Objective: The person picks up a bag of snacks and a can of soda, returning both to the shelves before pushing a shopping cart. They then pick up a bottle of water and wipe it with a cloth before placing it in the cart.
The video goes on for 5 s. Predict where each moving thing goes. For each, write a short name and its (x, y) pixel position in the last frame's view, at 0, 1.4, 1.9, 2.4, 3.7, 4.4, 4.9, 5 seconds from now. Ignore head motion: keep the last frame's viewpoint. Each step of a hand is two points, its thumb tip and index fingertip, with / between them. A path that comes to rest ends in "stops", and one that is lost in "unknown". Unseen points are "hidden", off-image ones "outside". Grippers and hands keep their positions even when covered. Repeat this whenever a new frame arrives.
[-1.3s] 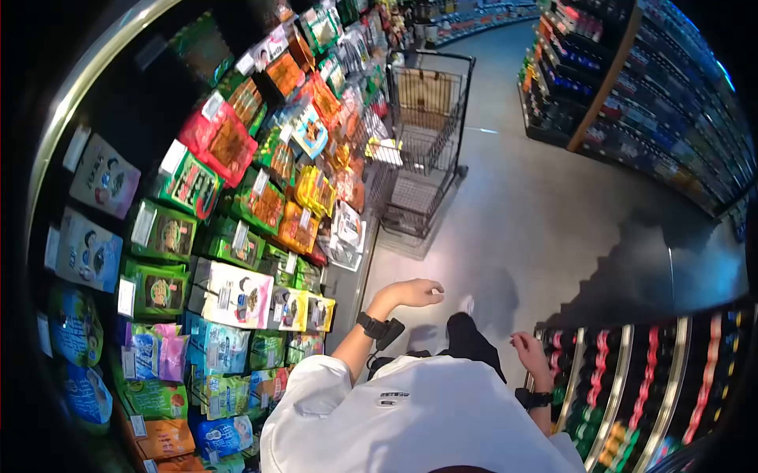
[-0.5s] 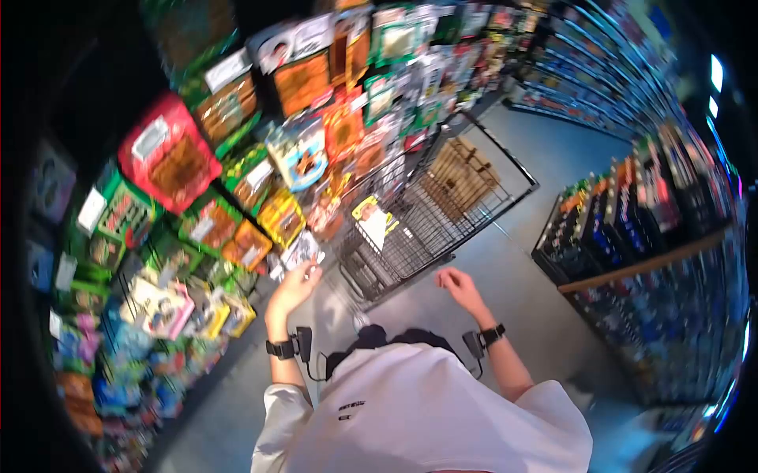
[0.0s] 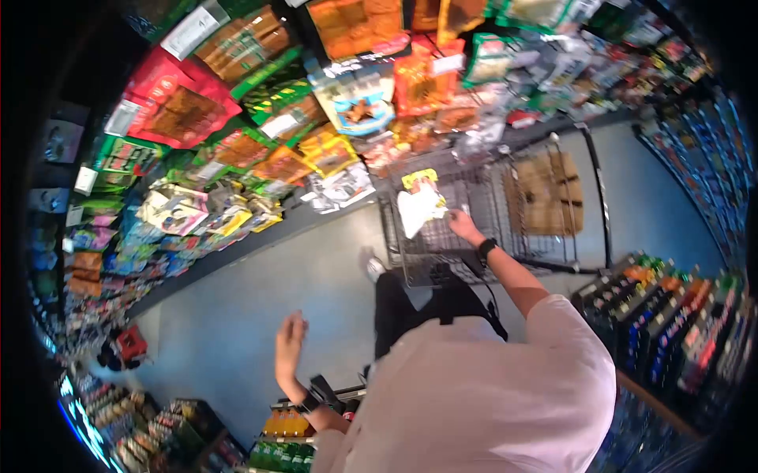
clear and yellow snack bag: (424, 192) (313, 407) (282, 456) (198, 407) (122, 354) (58, 322) (53, 316) (53, 316)
left hand: (299, 318)/(304, 319) (305, 447)/(291, 436) (280, 453)/(274, 446) (202, 408)/(205, 403) (125, 359)/(124, 355) (59, 330)/(58, 327) (56, 323)/(54, 323) (55, 324)/(54, 323)
right hand: (448, 219)/(449, 217) (326, 403)/(324, 398) (278, 447)/(278, 444) (197, 403)/(198, 400) (119, 342)/(122, 341) (111, 307)/(115, 308) (111, 312)/(115, 314) (109, 313)/(113, 315)

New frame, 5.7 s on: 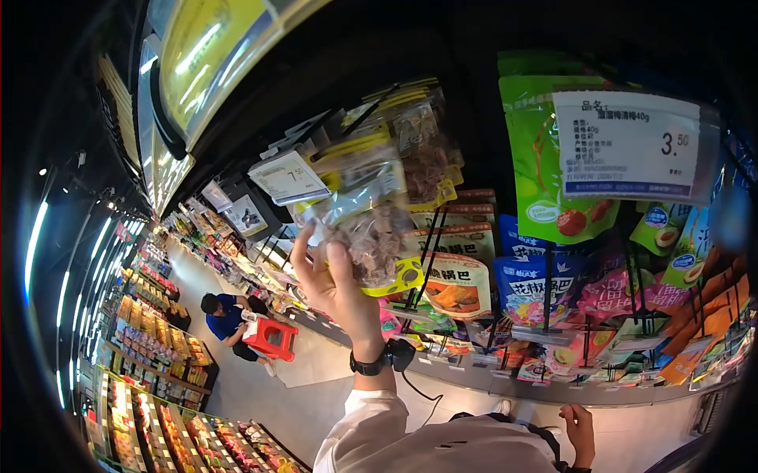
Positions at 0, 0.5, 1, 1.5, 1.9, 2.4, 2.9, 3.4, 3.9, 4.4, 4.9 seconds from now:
clear and yellow snack bag: (364, 216) (388, 178) (394, 176) hidden hidden hidden hidden hidden hidden hidden hidden
left hand: (331, 246)/(311, 228) (378, 218)/(363, 208) (384, 226)/(324, 210) (697, 429)/(695, 404) unknown
right hand: (568, 407)/(564, 412) (568, 408)/(563, 412) (591, 445)/(584, 446) outside unknown

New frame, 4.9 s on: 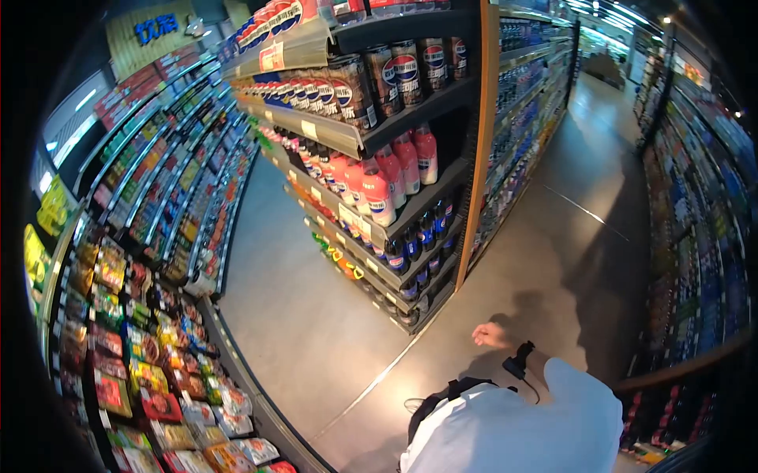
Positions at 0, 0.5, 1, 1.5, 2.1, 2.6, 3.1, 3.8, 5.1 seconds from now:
left hand: (313, 422)/(315, 425) (311, 397)/(312, 401) (312, 391)/(314, 395) (315, 404)/(318, 408) (297, 424)/(301, 426) (239, 368)/(243, 372) (187, 311)/(190, 314) (201, 151)/(202, 151) (235, 94)/(238, 84)
right hand: (475, 335)/(472, 337) (424, 179)/(420, 172) (369, 131)/(379, 104) (382, 132)/(386, 115) (279, 308)/(272, 308) (245, 263)/(241, 262) (245, 211)/(246, 212) (248, 195)/(251, 196) (231, 182)/(234, 182)

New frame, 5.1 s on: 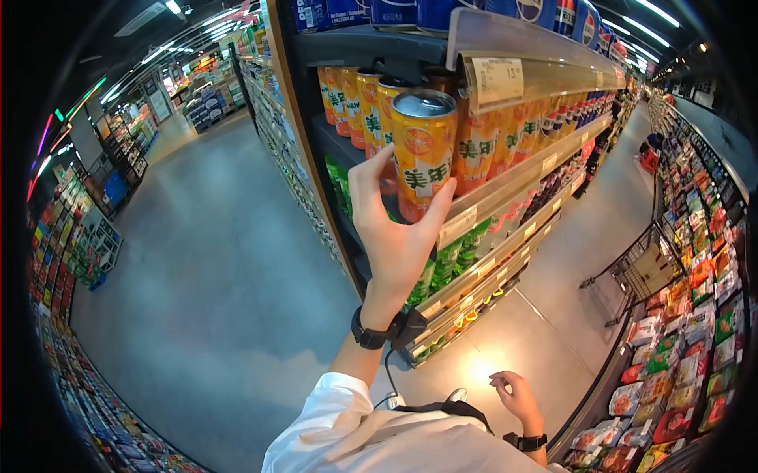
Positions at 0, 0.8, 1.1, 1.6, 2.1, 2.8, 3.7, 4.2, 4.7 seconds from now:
orange Mirinda soda can: (423, 154) (307, 246) (307, 251) (314, 238) (329, 228) (383, 184) (428, 156) (435, 150) (434, 157)
left hand: (445, 186)/(397, 149) (267, 256)/(301, 226) (266, 260)/(303, 229) (286, 251)/(324, 214) (297, 241)/(336, 205) (422, 204)/(367, 182) (444, 200)/(400, 168) (447, 199)/(412, 170) (452, 228)/(418, 188)
right hand: (497, 382)/(493, 377) (490, 371)/(486, 367) (492, 367)/(489, 365) (497, 364)/(494, 361) (502, 365)/(499, 362) (515, 366)/(512, 363) (522, 371)/(520, 366) (507, 380)/(504, 375) (517, 396)/(515, 391)

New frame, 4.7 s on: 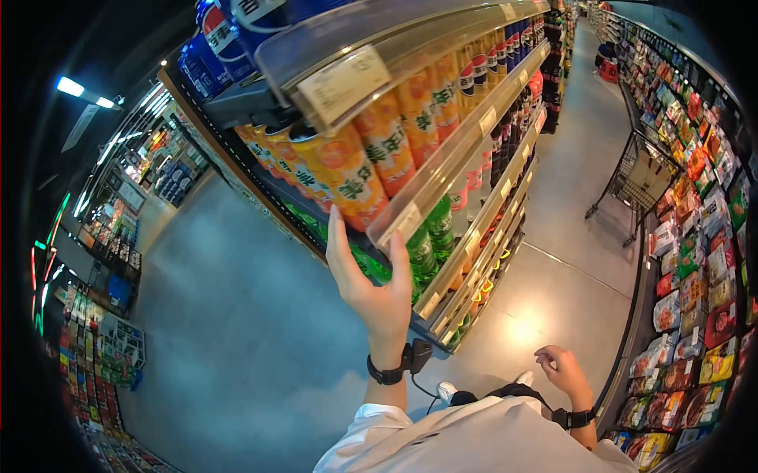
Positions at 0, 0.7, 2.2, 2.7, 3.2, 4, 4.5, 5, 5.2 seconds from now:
black wire shopping cart: (635, 171) (635, 171) (635, 171) (659, 128) (651, 138) (663, 155) (658, 169) (655, 184) (655, 195)
left hand: (392, 234)/(339, 213) (601, 292)/(565, 277) (646, 156)/(642, 139) (648, 139)/(648, 124) (640, 146)/(636, 143) (645, 165)/(644, 163) (641, 180)/(640, 178) (635, 200)/(633, 197) (634, 210)/(631, 206)
right hand: (543, 360)/(540, 355) (632, 320)/(629, 318) (684, 174)/(691, 162) (678, 167)/(682, 158) (674, 174)/(677, 166) (682, 190)/(683, 188) (681, 206)/(682, 205) (677, 232)/(677, 228) (674, 244)/(677, 240)

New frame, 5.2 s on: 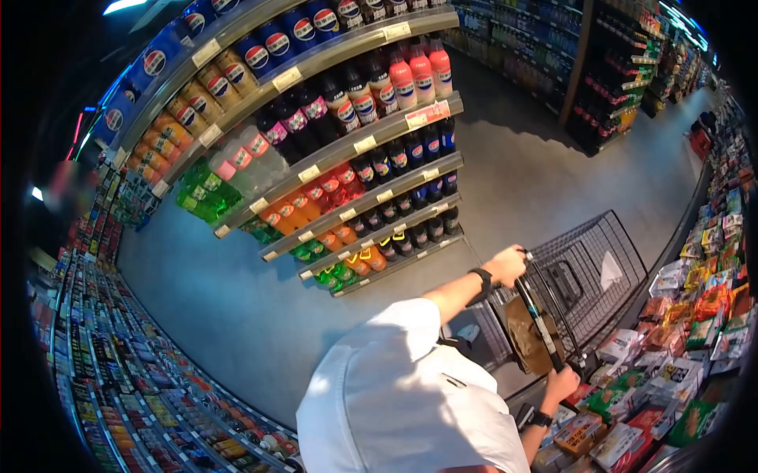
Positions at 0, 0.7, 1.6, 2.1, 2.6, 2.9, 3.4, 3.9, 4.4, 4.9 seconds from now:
black wire shopping cart: (572, 290) (501, 331) (344, 344) (289, 366) (291, 350) (288, 337) (286, 333) (300, 336) (306, 336) (305, 355)
left hand: (509, 282)/(511, 275) (423, 328)/(426, 321) (308, 334)/(311, 328) (261, 349)/(264, 344) (235, 278)/(236, 270) (238, 236)/(234, 225) (236, 235)/(235, 225) (248, 256)/(250, 254) (248, 301)/(251, 300) (243, 242)/(237, 232)
right hand: (554, 371)/(563, 370) (488, 413)/(496, 409) (361, 420)/(368, 419) (305, 429)/(308, 428) (268, 420)/(273, 420) (253, 409)/(259, 409) (249, 399)/(253, 399) (262, 404)/(267, 405) (283, 414)/(290, 413) (292, 414)/(296, 414)

